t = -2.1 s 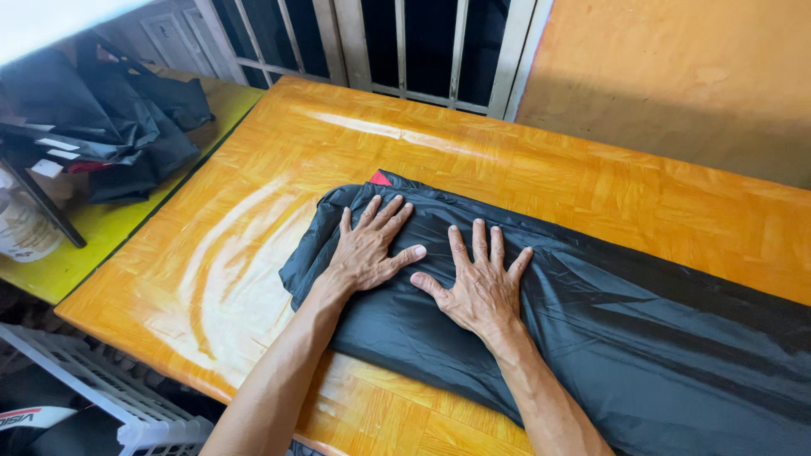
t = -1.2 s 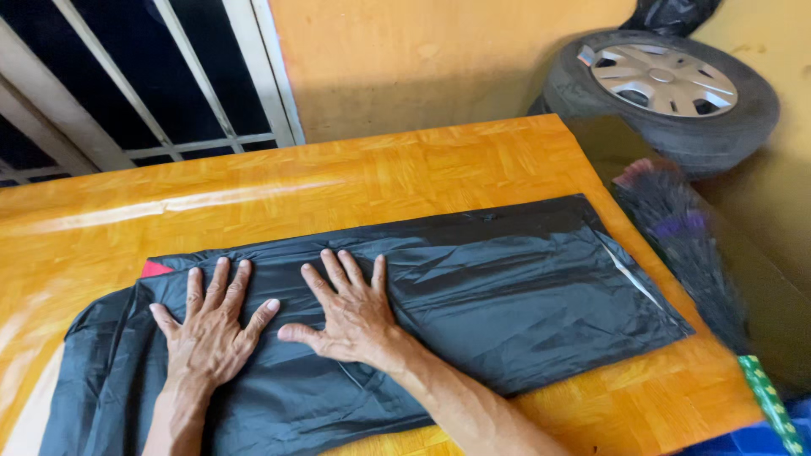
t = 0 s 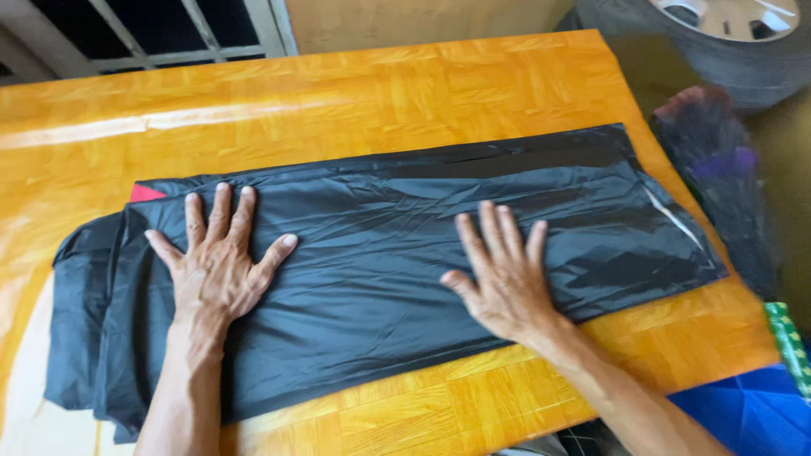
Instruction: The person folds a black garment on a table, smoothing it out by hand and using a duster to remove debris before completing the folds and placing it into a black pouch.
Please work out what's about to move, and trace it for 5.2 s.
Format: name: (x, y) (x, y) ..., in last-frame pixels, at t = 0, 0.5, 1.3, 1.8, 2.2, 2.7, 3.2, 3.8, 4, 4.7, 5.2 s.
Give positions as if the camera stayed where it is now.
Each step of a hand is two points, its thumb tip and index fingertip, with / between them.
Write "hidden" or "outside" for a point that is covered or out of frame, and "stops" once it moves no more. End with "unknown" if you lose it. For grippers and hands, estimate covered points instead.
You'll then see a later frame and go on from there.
black garment: (380, 272) (392, 247) (403, 267) (406, 263) (420, 257) (421, 264) (426, 263) (439, 268) (434, 262) (400, 261) (432, 264)
left hand: (295, 245)/(252, 197) (292, 246)/(252, 191) (297, 246)/(255, 196) (298, 246)/(256, 196) (342, 277)/(292, 231) (404, 350)/(330, 266) (377, 340)/(306, 271) (348, 331)/(276, 274) (408, 357)/(361, 274) (393, 364)/(353, 271) (309, 345)/(239, 279)
right hand: (442, 285)/(458, 224) (391, 361)/(386, 276) (374, 257)/(379, 194) (416, 193)/(430, 153) (409, 201)/(428, 155) (411, 212)/(431, 157) (389, 330)/(391, 250) (388, 334)/(391, 256) (389, 333)/(393, 255) (540, 308)/(578, 246) (559, 302)/(600, 242)

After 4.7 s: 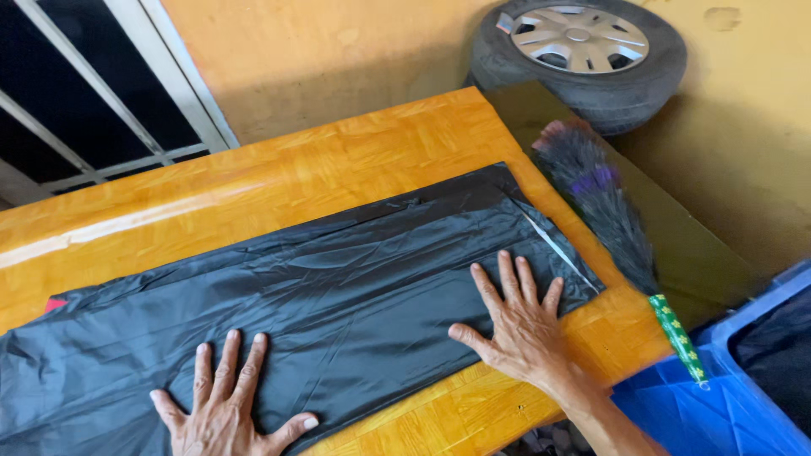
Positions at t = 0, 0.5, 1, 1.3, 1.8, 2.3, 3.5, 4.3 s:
black garment: (310, 323) (342, 319) (351, 318) (350, 324) (353, 319) (340, 318) (329, 303) (335, 302)
left hand: (320, 426)/(264, 342) (222, 425)/(149, 373) (186, 416)/(139, 375) (162, 373)/(116, 354) (150, 352)/(99, 346) (144, 354)/(88, 333) unknown
right hand: (453, 340)/(475, 274) (478, 330)/(500, 267) (512, 295)/(537, 233) (508, 292)/(530, 242) (509, 289)/(531, 243) unknown

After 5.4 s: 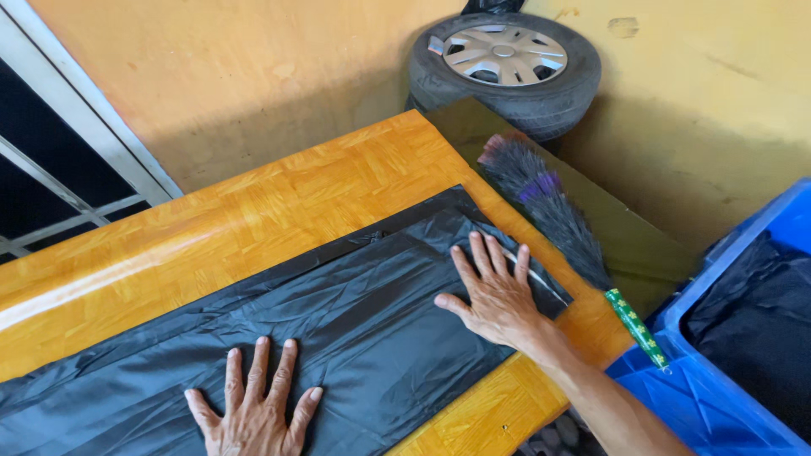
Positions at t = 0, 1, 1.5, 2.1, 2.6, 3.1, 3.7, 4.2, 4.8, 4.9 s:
black garment: (304, 348) (296, 394) (286, 383) (295, 423) (283, 391) (287, 380) (268, 402) (271, 413) (256, 424) (256, 420)
left hand: (322, 399)/(293, 348) (289, 421)/(257, 402) (307, 444)/(265, 408) outside/(292, 421) outside outside outside outside outside/(250, 421) outside/(250, 421)
right hand: (438, 305)/(453, 252) (352, 320)/(339, 260) (263, 348)/(235, 301) (306, 427)/(302, 445) (294, 408)/(279, 412) (295, 418)/(275, 415) (300, 419)/(279, 422) (291, 423)/(278, 427) outside outside

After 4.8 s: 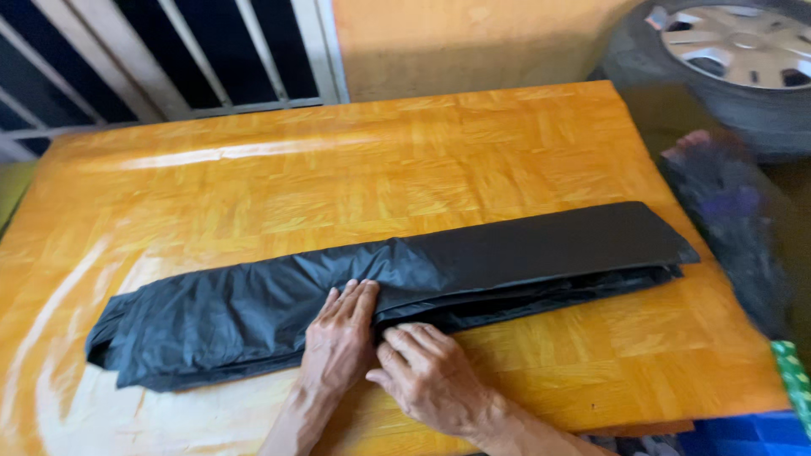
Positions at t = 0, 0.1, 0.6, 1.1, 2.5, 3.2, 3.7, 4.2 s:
black garment: (387, 294) (384, 292) (381, 281) (390, 292) (386, 287) (413, 281) (405, 288) (383, 301)
left hand: (369, 325)/(377, 293) (364, 331)/(376, 293) (362, 338)/(375, 295) (375, 351)/(382, 302) (423, 327)/(387, 256) (414, 321)/(366, 257) (324, 301)/(277, 270) (276, 313)/(251, 276)
right hand: (367, 371)/(381, 354) (379, 369)/(390, 333) (504, 314)/(510, 292) (430, 256)/(432, 226) (552, 231)/(594, 205) (386, 286)/(393, 243) (386, 291)/(393, 243) (323, 314)/(310, 271)

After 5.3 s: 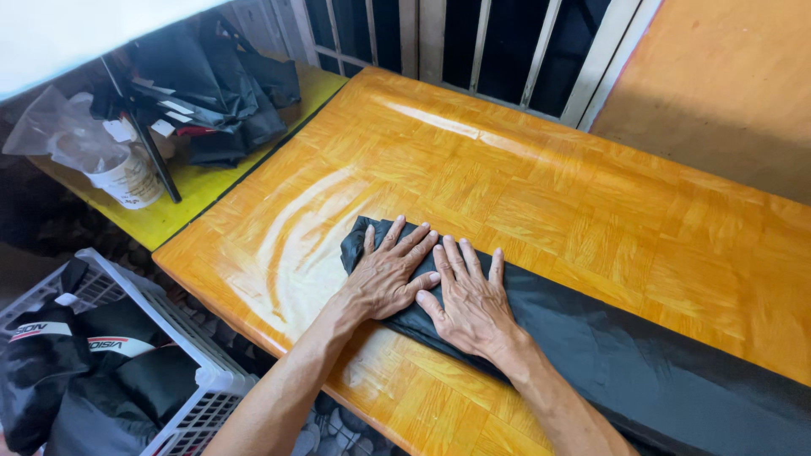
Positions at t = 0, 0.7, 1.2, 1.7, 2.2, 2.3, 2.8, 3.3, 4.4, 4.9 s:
black garment: (564, 348) (573, 349) (587, 355) (612, 370) (593, 351) (579, 344) (567, 339) (564, 337) (580, 349) (553, 335)
left hand: (439, 279)/(438, 239) (428, 272)/(420, 226) (438, 294)/(433, 236) (474, 327)/(471, 259) (517, 337)/(506, 267) (554, 363)/(558, 293) (541, 394)/(559, 300) (528, 385)/(553, 299) (526, 303)/(491, 252) outside
right hand: (420, 301)/(439, 257) (409, 306)/(432, 255) (427, 343)/(466, 265) (458, 356)/(500, 275) (526, 363)/(573, 291) (527, 360)/(566, 287) (597, 413)/(655, 330) (732, 425)/(809, 384) (790, 447)/outside (804, 450)/outside

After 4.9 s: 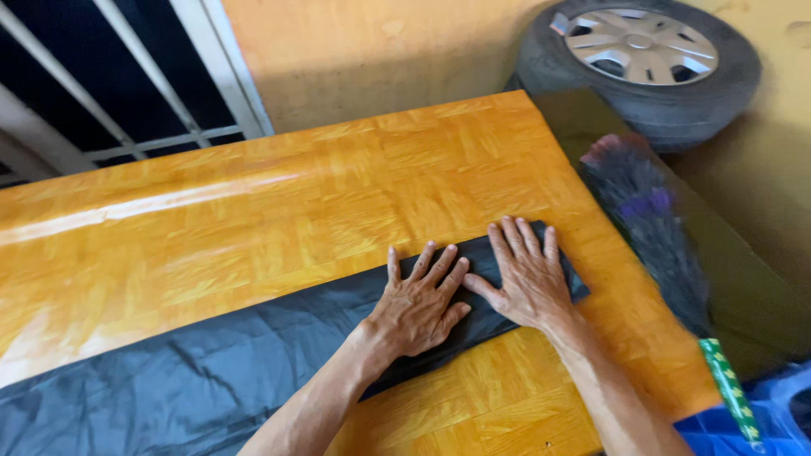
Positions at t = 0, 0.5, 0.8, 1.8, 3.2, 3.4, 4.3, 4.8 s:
black garment: (279, 361) (285, 360) (271, 359) (276, 356) (227, 374) (224, 378) (228, 383) (213, 400)
left hand: (468, 316)/(463, 269) (486, 320)/(480, 265) (483, 316)/(476, 262) (487, 320)/(473, 264) (416, 258)/(418, 224) (379, 233)/(388, 216) (420, 309)/(417, 297) (406, 311)/(402, 296)
right hand: (469, 286)/(494, 235) (504, 267)/(548, 228) (513, 270)/(545, 266) (529, 291)/(515, 260) (417, 313)/(427, 266) (413, 324)/(419, 274) (412, 335)/(433, 265) (412, 330)/(412, 271)

